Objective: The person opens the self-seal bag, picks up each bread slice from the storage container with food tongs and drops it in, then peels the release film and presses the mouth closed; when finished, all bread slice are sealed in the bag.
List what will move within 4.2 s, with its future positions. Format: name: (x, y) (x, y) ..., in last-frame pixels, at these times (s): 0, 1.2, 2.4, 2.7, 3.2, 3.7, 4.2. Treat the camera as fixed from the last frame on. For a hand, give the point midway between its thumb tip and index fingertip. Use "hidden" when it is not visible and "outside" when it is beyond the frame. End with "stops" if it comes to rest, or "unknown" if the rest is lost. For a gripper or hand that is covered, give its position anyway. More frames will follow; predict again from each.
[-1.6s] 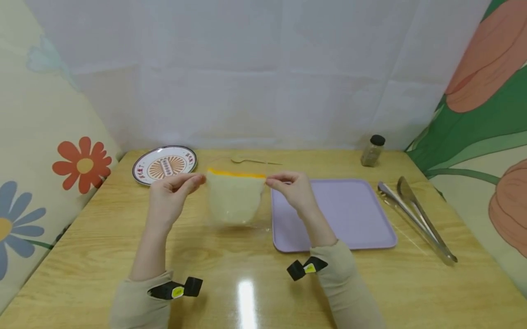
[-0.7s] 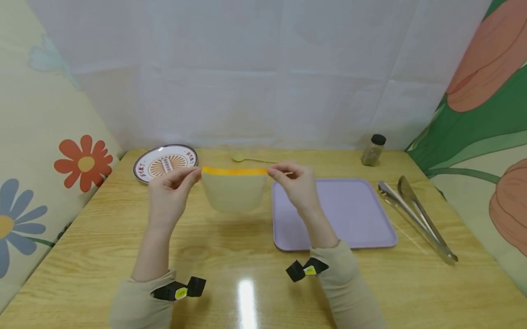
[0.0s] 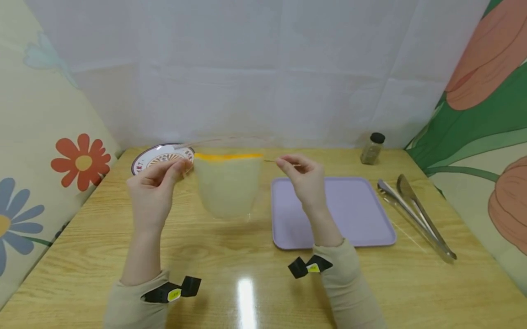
clear self-seal bag with bread slices: (229, 184) (235, 197) stops
thin release film strip: (226, 144) hidden (234, 158) (231, 157) (226, 156) hidden hidden
left hand: (172, 162) (184, 175) (181, 171) (181, 170) (182, 170) (182, 171) (186, 173)
right hand: (260, 161) (257, 172) (257, 176) (258, 174) (232, 159) (180, 173) (185, 170)

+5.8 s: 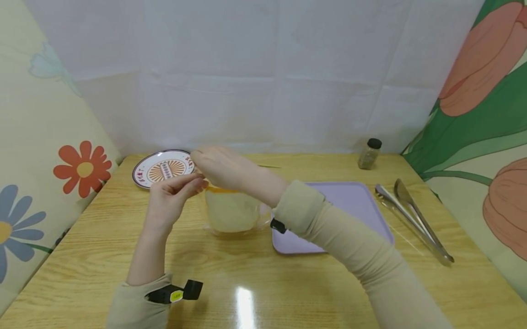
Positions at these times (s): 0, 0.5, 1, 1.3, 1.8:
thin release film strip: hidden hidden (231, 150) (253, 144) (297, 127)
right hand: (189, 169) (191, 170) (221, 137) (250, 128) (288, 122)

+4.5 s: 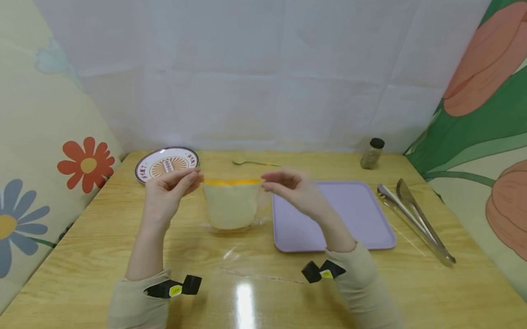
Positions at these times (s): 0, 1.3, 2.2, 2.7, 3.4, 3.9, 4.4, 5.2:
left hand: (183, 172) (181, 175) (182, 180) (181, 186) (183, 191) (187, 189) (183, 181) (188, 187)
right hand: (247, 183) (258, 174) (260, 174) (263, 180) stops

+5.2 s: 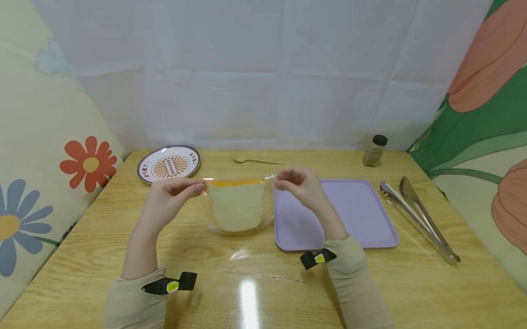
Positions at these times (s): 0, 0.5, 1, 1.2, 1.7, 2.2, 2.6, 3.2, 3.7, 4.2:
left hand: (188, 186) (185, 182) (188, 184) (188, 183) (189, 184) (187, 184) (188, 184) (186, 183) (183, 176) (189, 176)
right hand: (260, 180) (263, 180) (256, 173) (234, 170) (204, 188) (213, 189) (235, 188) (259, 186) (256, 174) (252, 182)

